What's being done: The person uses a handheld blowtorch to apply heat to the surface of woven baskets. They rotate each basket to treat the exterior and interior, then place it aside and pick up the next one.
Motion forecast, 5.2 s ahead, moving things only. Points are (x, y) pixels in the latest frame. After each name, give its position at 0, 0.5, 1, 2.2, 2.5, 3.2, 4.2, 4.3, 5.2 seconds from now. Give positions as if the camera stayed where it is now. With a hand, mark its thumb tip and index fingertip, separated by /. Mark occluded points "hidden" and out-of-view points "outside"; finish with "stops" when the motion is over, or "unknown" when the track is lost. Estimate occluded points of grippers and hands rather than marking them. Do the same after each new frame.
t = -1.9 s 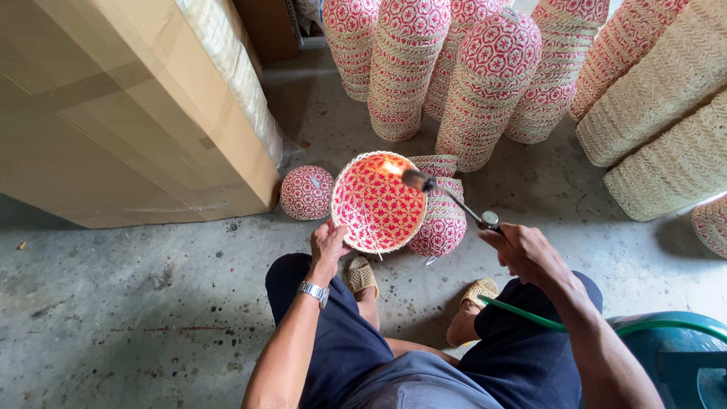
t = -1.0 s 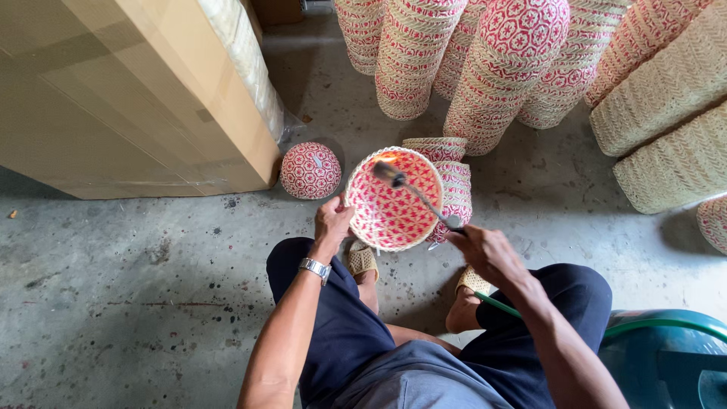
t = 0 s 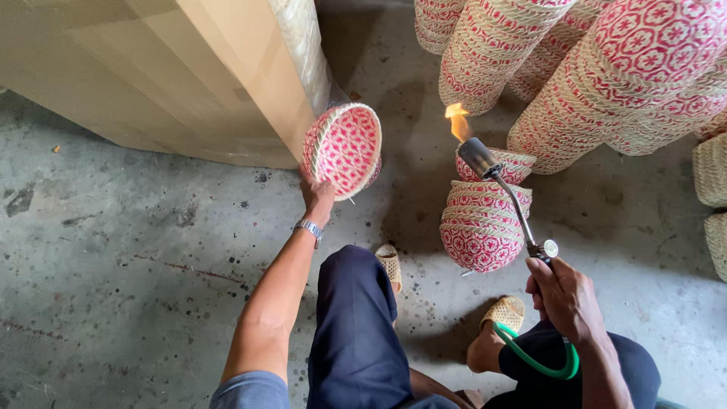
handheld gas blowtorch: (517, 207) (496, 194) (494, 196) (488, 207) (495, 201) (529, 186) (480, 218) (480, 225) (456, 234)
red patterned woven basket: (500, 165) (500, 165) (500, 165) (500, 165) (500, 165) (470, 160) (423, 275) (419, 278) (412, 298)
short stack of nested woven baskets: (484, 225) (484, 225) (484, 225) (484, 225) (484, 225) (484, 225) (485, 236) (486, 247) (555, 345)
left hand: (329, 181)/(306, 161) (341, 206)/(322, 174) (358, 180)/(347, 160) (336, 132)/(336, 128) (342, 139)/(339, 125) (472, 170)/(470, 159) (424, 264)/(434, 266) (425, 269)/(435, 270) (425, 285)/(431, 295)
right hand: (532, 260)/(532, 288) (514, 241)/(514, 262) (510, 245)/(512, 265) (508, 255)/(511, 265) (513, 248)/(514, 266) (530, 234)/(522, 251) (448, 272)/(486, 270) (440, 280)/(486, 275) (436, 297)/(475, 291)

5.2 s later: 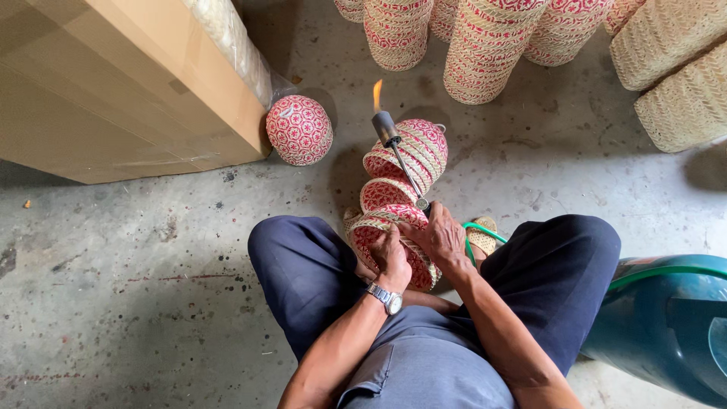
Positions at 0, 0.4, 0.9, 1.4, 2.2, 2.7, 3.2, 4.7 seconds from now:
handheld gas blowtorch: (403, 168) (462, 163) (459, 173) (464, 169) (468, 178) (468, 174) (468, 175) (472, 156)
red patterned woven basket: (390, 244) (401, 229) (334, 162) (311, 161) (300, 171) (294, 159) (295, 138) (322, 138)
red patterned woven basket: (403, 218) (438, 226) (450, 261) stops
left hand: (393, 224)/(401, 231) (391, 217)/(399, 217) (290, 142)/(295, 168) (250, 128)/(252, 152) (226, 120)/(237, 134) (210, 131)/(238, 122) (224, 136)/(248, 121) (253, 122)/(267, 137)
right hand: (401, 226)/(432, 213) (448, 208)/(475, 210) (489, 214)/(500, 227) (499, 212)/(514, 217) (513, 214)/(533, 212) (511, 217)/(526, 218) (506, 220)/(518, 216) (510, 204)/(534, 222)

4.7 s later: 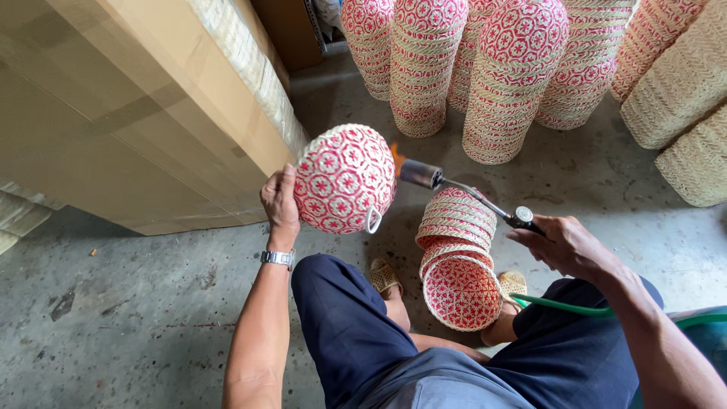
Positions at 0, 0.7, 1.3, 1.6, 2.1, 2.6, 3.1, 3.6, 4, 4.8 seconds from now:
handheld gas blowtorch: (475, 194) (456, 211) (447, 223) (456, 228) (479, 209) (480, 183) (481, 175) (443, 159) (491, 148) (483, 153)
red patterned woven basket: (344, 178) (374, 181) (367, 182) (353, 173) (353, 168) (360, 168) (347, 159) (383, 176) (415, 199) (438, 238)
left hand: (287, 168)/(298, 181) (346, 193)/(353, 189) (339, 194)/(342, 190) (317, 196)/(325, 191) (300, 187)/(305, 173) (353, 198)/(356, 185) (365, 220)/(369, 207) (389, 239)/(396, 227) (452, 255)/(448, 243) (386, 243)/(391, 237)
right hand: (512, 236)/(537, 253) (499, 244)/(524, 245) (487, 257)/(512, 258) (496, 263)/(518, 263) (517, 242)/(545, 266) (515, 226)/(540, 235) (513, 220)/(537, 221) (472, 205)/(496, 207) (471, 209)/(484, 211) (500, 210)/(517, 207)

